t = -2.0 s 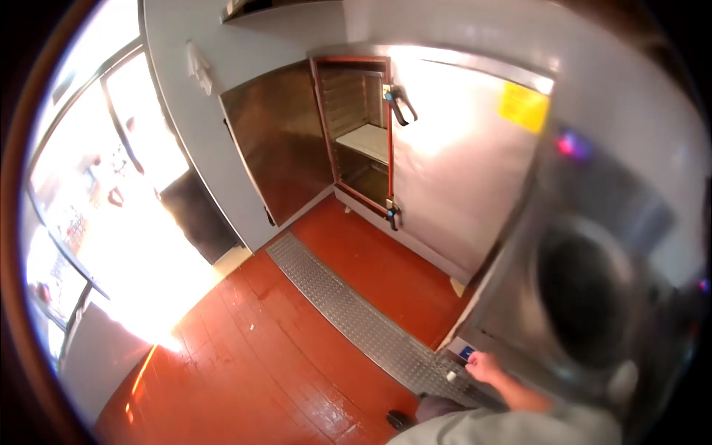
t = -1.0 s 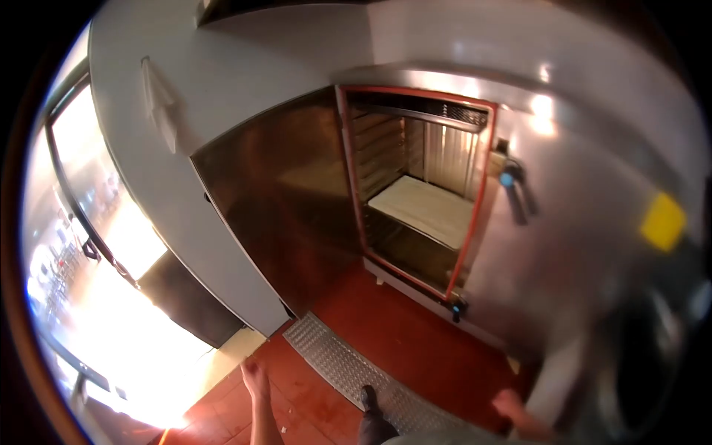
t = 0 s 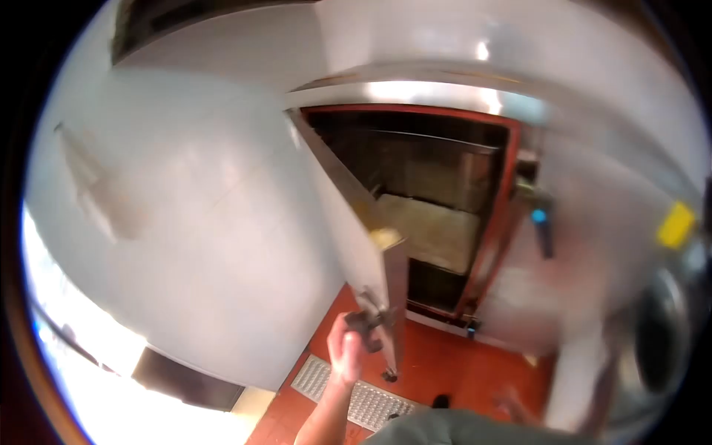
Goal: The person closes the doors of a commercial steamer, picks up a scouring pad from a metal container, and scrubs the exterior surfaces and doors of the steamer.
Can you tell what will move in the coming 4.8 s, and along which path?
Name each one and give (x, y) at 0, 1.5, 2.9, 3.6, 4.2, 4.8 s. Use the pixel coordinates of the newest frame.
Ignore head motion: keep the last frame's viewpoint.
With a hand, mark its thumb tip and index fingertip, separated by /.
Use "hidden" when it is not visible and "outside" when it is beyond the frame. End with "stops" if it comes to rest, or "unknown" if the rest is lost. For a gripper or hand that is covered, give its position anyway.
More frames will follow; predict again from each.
stainless steel steamer door with small labels: (358, 228) (397, 186) hidden hidden hidden hidden
left hand: (345, 334)/(360, 318) (359, 423)/(356, 427) outside unknown
right hand: (493, 397)/(494, 398) outside unknown

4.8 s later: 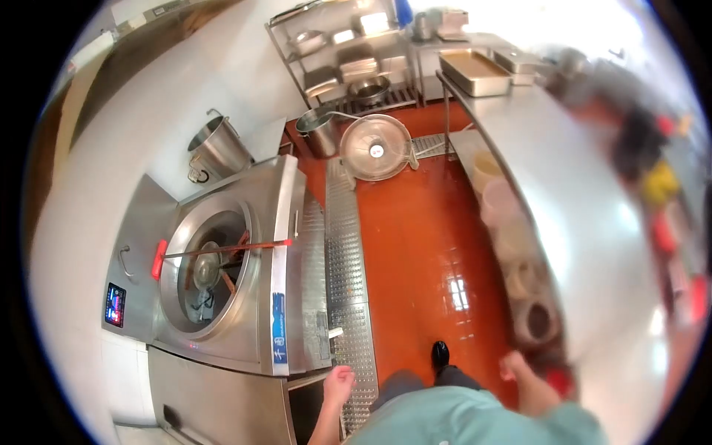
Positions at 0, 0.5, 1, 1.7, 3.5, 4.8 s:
left hand: (350, 374)/(349, 370) (331, 256)/(331, 257) (290, 195)/(291, 198) (323, 210)/(326, 211) (417, 168)/(418, 169) (522, 379)/(521, 379)
right hand: (498, 362)/(499, 364) (459, 238)/(458, 244) (406, 179)/(406, 186) (291, 155)/(293, 155) (267, 134)/(267, 139) outside

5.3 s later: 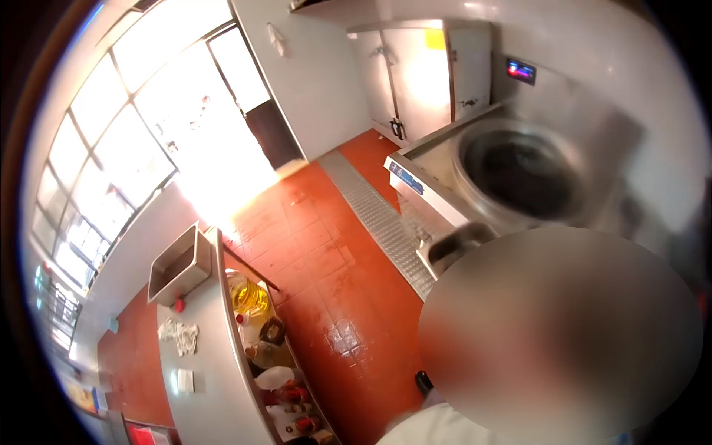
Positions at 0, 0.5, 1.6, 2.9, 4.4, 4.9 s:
rectangular metal container: hidden (427, 167) (434, 151) (432, 148) hidden hidden
steel wool scouring pad: hidden (422, 164) (437, 146) (437, 145) (399, 26) (414, 24)

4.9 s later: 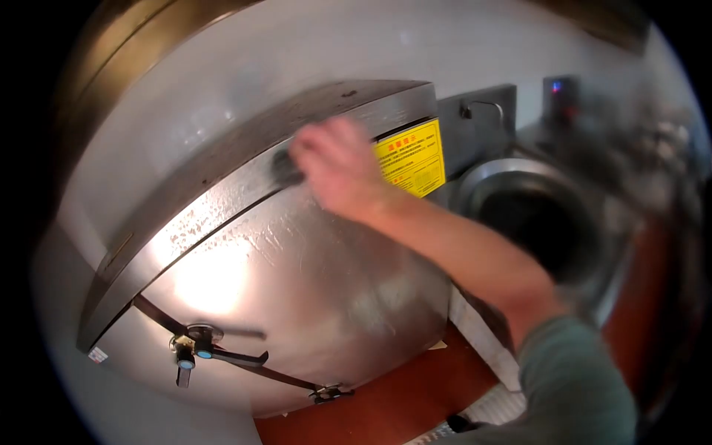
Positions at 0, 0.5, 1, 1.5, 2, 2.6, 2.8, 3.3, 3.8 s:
steel wool scouring pad: (323, 150) (426, 99) (380, 109) (140, 268) (124, 291) (113, 293) (110, 297) (104, 307) (99, 315)

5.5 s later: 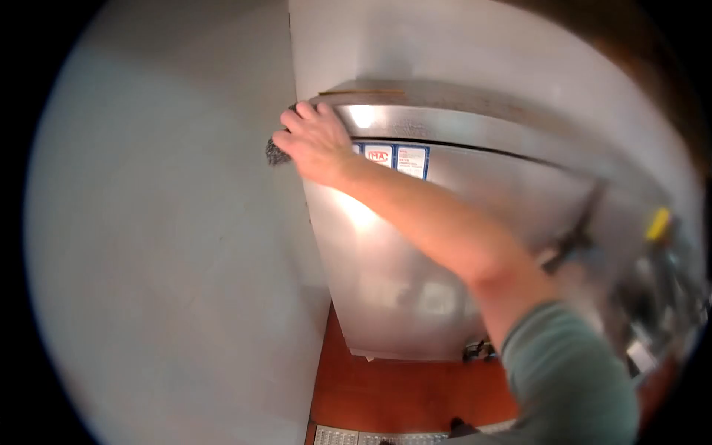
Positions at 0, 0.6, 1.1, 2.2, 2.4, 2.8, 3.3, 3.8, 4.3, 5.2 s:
steel wool scouring pad: (284, 142) (497, 137) (625, 168) (662, 203) (655, 201) (666, 208) (666, 284) (643, 342) (630, 338) (651, 213)
left hand: (336, 420)/(338, 423) (347, 441)/(347, 443) (392, 412)/(387, 413) (577, 260)/(565, 248) (573, 262)/(565, 247) (584, 260)/(570, 245) (601, 269)/(589, 272) (586, 261)/(570, 261) (571, 263)/(560, 261) (590, 266)/(579, 262)
right hand: (321, 147)/(312, 141) (495, 158)/(498, 154) (622, 178)/(630, 174) (661, 210)/(665, 204) (655, 210)/(660, 201) (665, 214)/(668, 209) (664, 285)/(668, 279) (643, 345)/(645, 344) (627, 338)/(628, 341) (646, 222)/(652, 216)

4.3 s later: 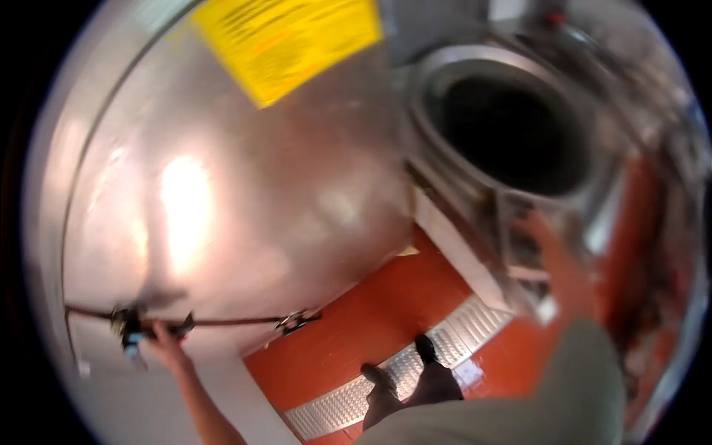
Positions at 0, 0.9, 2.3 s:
steel wool scouring pad: (523, 215) (74, 213) (104, 312)
left hand: (155, 320)/(154, 318) (162, 317)/(154, 318) (322, 417)/(316, 413)
right hand: (513, 221)/(525, 218) (92, 231)/(75, 224) (114, 319)/(108, 321)

